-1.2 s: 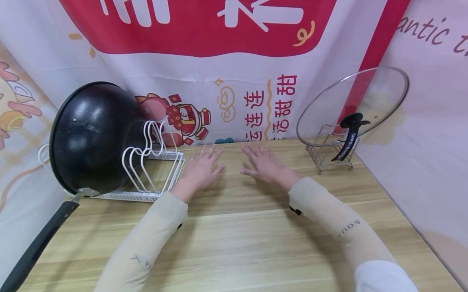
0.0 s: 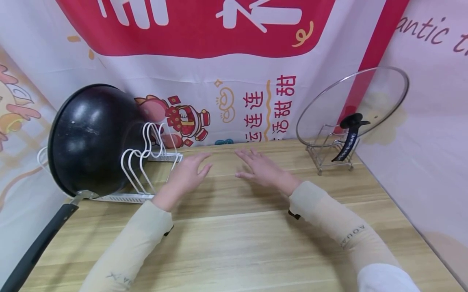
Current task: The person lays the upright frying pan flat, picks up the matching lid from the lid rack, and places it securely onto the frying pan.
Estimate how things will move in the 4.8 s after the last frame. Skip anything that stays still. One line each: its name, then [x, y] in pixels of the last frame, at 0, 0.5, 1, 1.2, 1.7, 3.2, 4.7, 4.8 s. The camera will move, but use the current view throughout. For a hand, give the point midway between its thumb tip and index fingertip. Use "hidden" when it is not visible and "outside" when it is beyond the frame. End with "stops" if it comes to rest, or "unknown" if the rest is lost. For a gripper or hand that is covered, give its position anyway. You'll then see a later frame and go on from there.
left hand: [208, 159] [200, 159] [190, 160] [185, 158] [178, 161] [134, 165] [138, 166] [138, 166]
right hand: [232, 162] [224, 166] [215, 169] [212, 172] [206, 173] [185, 183] [161, 193] [159, 194]

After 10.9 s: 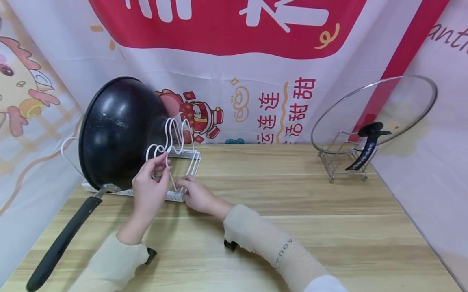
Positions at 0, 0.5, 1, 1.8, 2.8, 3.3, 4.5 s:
black frying pan with long handle: [122, 135] [125, 135] [126, 136] [128, 136] [129, 137] [129, 137] [138, 133]
white wire pan rack: [143, 171] [145, 171] [146, 171] [148, 171] [148, 172] [148, 172] [152, 167]
left hand: [165, 160] [167, 160] [169, 160] [170, 161] [172, 161] [173, 160] [181, 154]
right hand: [177, 191] [179, 191] [180, 191] [182, 192] [183, 192] [183, 192] [190, 186]

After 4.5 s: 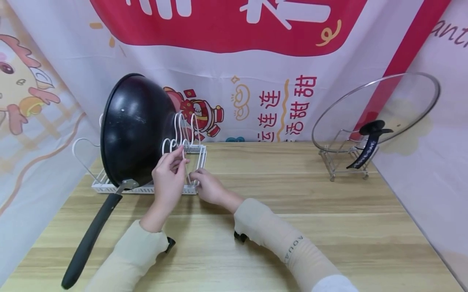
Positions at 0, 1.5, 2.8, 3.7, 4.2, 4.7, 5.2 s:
left hand: [181, 152] [188, 153] [189, 158] [194, 166] [194, 168] [192, 168] [177, 180]
right hand: [190, 184] [197, 185] [196, 185] [198, 184] [200, 185] [199, 188] [190, 198]

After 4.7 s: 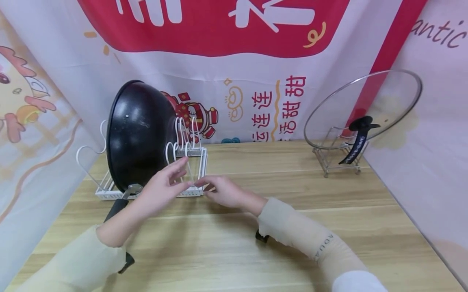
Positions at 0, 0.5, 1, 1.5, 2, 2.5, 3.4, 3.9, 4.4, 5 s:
left hand: [188, 168] [173, 181] [145, 183] [123, 195] [107, 196] [112, 202] [116, 210] [115, 214] [116, 213] [118, 212]
right hand: [196, 189] [188, 199] [182, 210] [174, 215] [159, 226] [144, 239] [121, 251] [109, 251] [108, 244] [100, 246]

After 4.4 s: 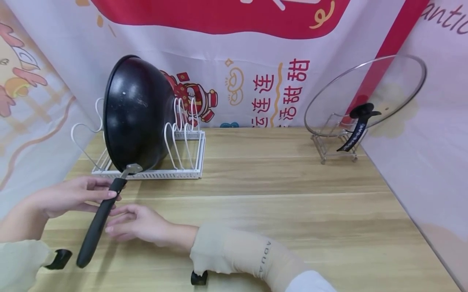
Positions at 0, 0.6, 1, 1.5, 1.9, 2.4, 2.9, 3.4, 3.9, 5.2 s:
left hand: [114, 193] [116, 192] [116, 193] [116, 189] [116, 192] [118, 193] [121, 192] [121, 196] [122, 196] [124, 192]
right hand: [106, 222] [98, 224] [98, 222] [91, 225] [90, 226] [91, 228] [96, 230] [95, 231] [96, 231] [103, 226]

